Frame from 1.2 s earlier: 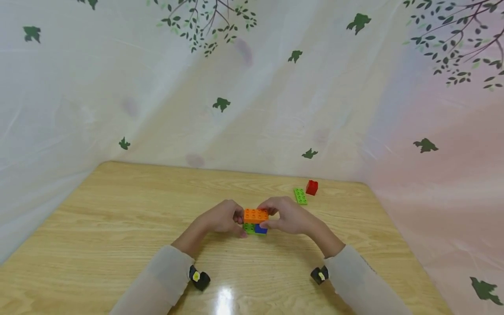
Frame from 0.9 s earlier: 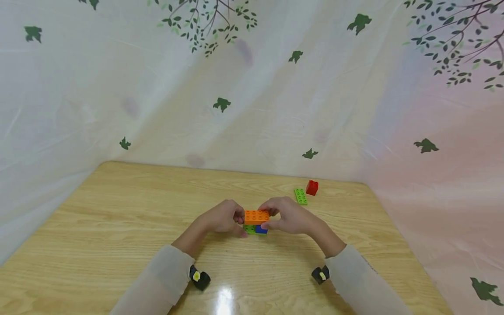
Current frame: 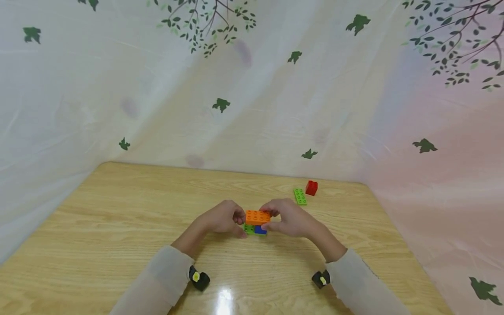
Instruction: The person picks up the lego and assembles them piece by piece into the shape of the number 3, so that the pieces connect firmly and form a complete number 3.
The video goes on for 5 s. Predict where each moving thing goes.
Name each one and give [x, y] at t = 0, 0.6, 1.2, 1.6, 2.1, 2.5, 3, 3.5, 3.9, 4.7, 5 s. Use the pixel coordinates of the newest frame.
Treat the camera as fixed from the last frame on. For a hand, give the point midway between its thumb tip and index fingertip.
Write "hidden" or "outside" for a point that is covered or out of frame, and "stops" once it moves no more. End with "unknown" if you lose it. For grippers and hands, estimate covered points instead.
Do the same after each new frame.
right hand: [261, 222] [262, 221] [260, 221] [260, 222] [259, 222] [260, 223] [260, 223] [263, 221] [277, 213] [315, 192] [322, 193]

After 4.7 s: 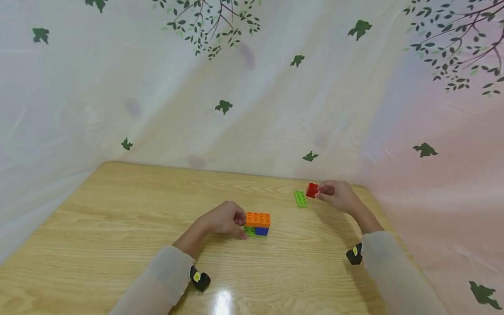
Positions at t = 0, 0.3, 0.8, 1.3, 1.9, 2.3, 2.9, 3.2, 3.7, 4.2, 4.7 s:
red square lego brick: [312, 190] [312, 190] [312, 190] [313, 190] [316, 188] [318, 187] [301, 193] [290, 197] [275, 204] [267, 211] [266, 211]
right hand: [316, 194] [323, 196] [322, 191] [316, 191] [319, 190] [320, 190] [303, 195] [292, 199] [277, 207] [269, 213] [268, 213]

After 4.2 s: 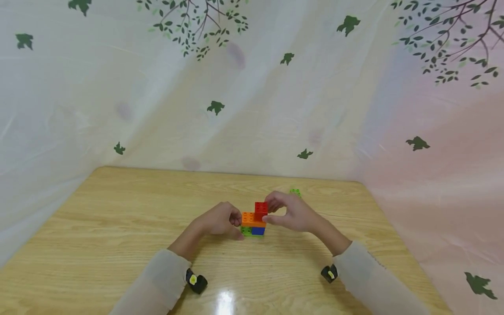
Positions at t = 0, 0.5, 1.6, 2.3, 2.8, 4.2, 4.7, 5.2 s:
right hand: [264, 213] [262, 213] [263, 216] [263, 217] [263, 216] [282, 206] [295, 199] [299, 197]

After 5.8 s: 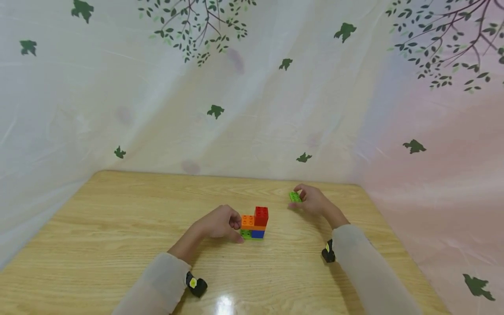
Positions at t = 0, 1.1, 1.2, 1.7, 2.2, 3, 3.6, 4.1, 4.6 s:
light green flat lego plate: [295, 198] [291, 203] [291, 203] [287, 202] [282, 199] [270, 202] [260, 208] [257, 210] [256, 209]
right hand: [292, 198] [291, 203] [290, 203] [285, 203] [280, 200] [268, 203] [258, 210] stops

